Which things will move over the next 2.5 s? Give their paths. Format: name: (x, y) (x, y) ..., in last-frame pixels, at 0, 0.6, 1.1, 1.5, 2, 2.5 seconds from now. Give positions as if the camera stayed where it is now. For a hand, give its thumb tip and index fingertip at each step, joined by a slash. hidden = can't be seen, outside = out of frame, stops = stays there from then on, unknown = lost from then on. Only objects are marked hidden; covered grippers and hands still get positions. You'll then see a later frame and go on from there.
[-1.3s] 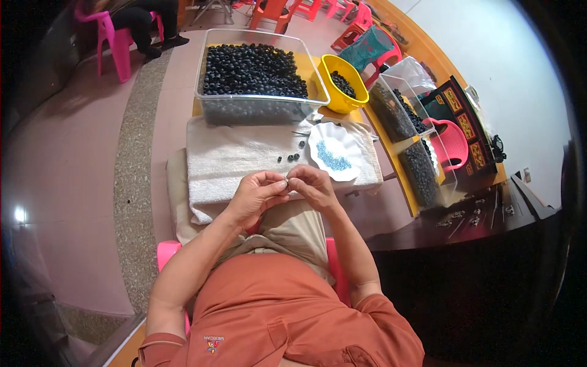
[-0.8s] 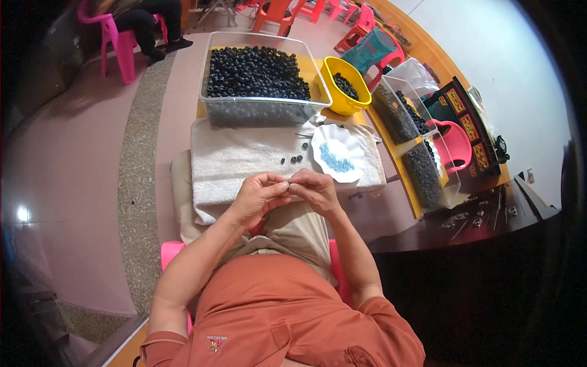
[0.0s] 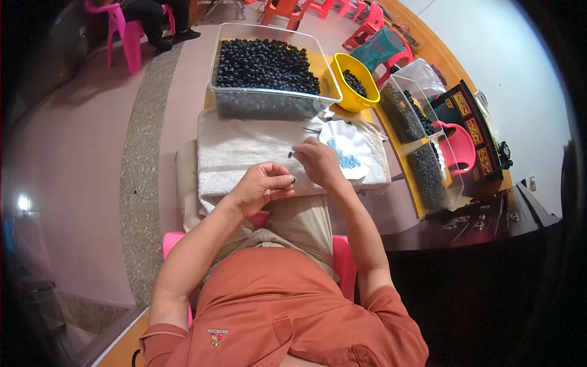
small black bead: (293, 181) (291, 173) (290, 171) stops
left hand: (289, 178)/(288, 177) (287, 171)/(284, 171) (285, 169)/(281, 168) stops

